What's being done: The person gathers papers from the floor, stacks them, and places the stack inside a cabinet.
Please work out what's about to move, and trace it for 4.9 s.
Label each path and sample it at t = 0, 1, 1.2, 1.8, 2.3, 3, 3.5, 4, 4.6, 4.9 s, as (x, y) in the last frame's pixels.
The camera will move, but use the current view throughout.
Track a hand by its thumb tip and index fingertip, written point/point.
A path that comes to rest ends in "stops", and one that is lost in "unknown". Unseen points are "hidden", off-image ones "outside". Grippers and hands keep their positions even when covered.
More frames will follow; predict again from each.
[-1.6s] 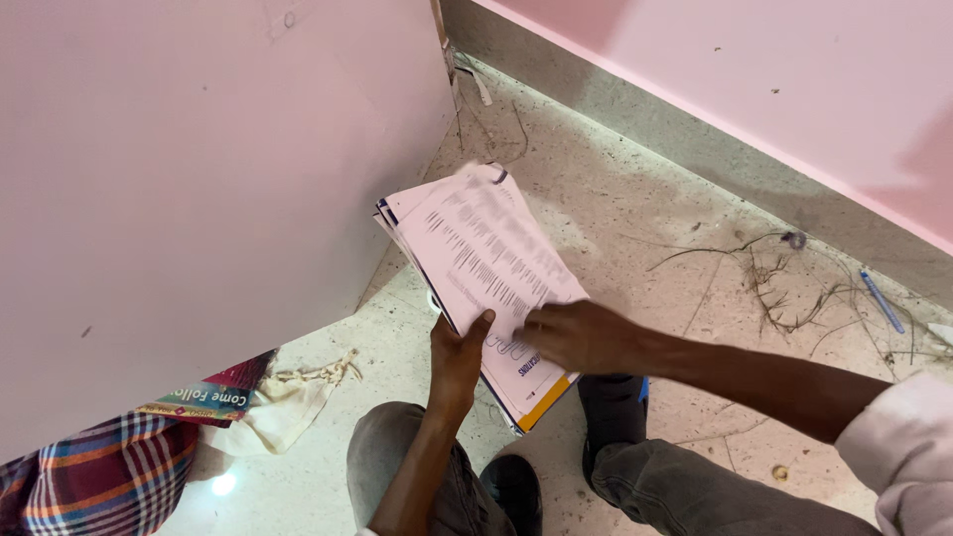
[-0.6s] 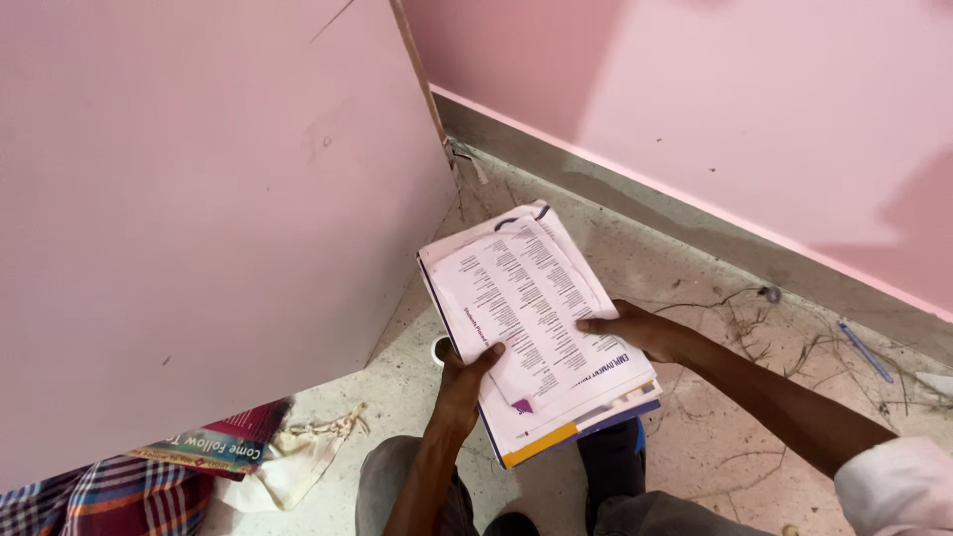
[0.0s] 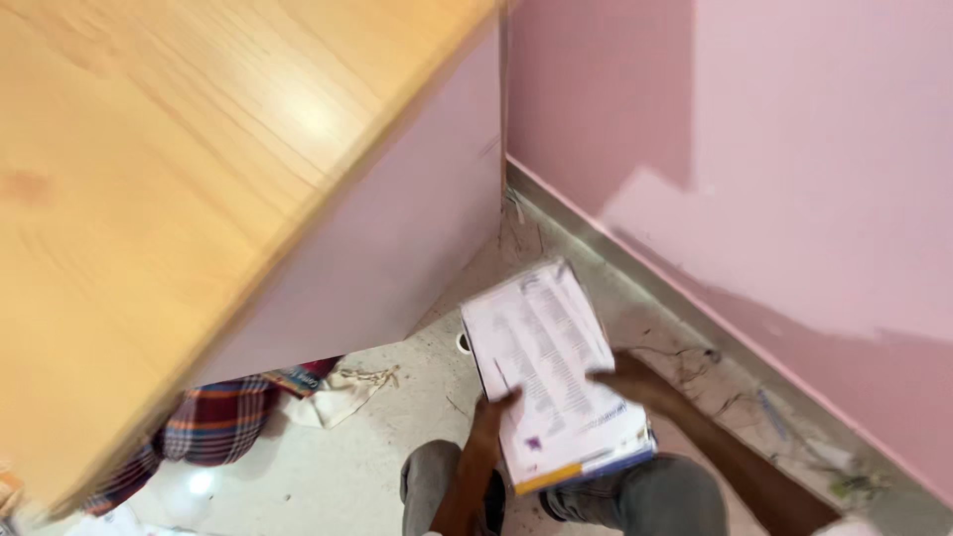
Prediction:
stack of printed papers: (554, 372) (559, 456) (603, 476) outside outside outside outside outside outside outside
left hand: (519, 390)/(518, 382) outside outside outside outside outside outside outside outside outside
right hand: (582, 364)/(585, 359) outside/(662, 433) (699, 523)/(669, 381) outside outside outside outside outside outside outside

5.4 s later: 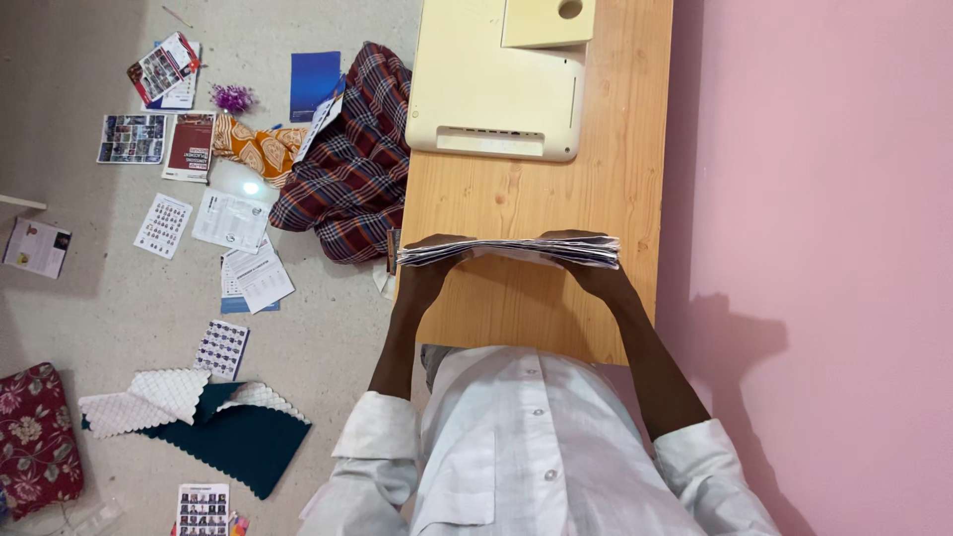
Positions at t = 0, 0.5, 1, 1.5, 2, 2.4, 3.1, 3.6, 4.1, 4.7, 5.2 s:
stack of printed papers: (509, 252) (507, 243) (520, 254) (503, 280) (475, 290) (308, 364) (155, 488) (64, 389) outside outside outside
left hand: (465, 250)/(468, 243) (469, 258)/(464, 241) (473, 258)/(470, 247) (471, 301)/(463, 296) (446, 377)/(439, 346) (300, 464)/(313, 423) outside/(187, 532) (37, 453)/(62, 435) outside/(13, 384) outside outside
right hand: (547, 254)/(542, 241) (547, 256)/(550, 247) (550, 262)/(552, 248) (535, 320)/(538, 304) (512, 328)/(517, 309) (364, 376)/(376, 352) (181, 476)/(207, 453) (101, 357)/(133, 354) (32, 310)/(71, 306) outside outside

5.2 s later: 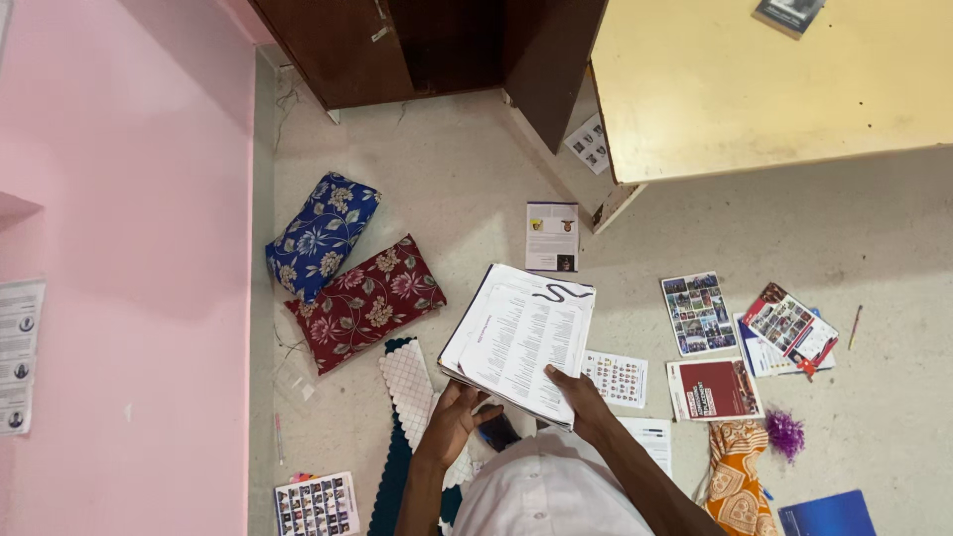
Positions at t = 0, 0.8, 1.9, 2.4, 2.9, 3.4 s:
stack of printed papers: (521, 342) (498, 123) (423, 36) outside outside outside
left hand: (470, 387)/(480, 368) (489, 171)/(484, 171) (377, 70)/(382, 74) (391, 1)/(395, 9) outside outside
right hand: (548, 368)/(541, 364) (535, 149)/(525, 159) (488, 34)/(491, 42) outside outside outside

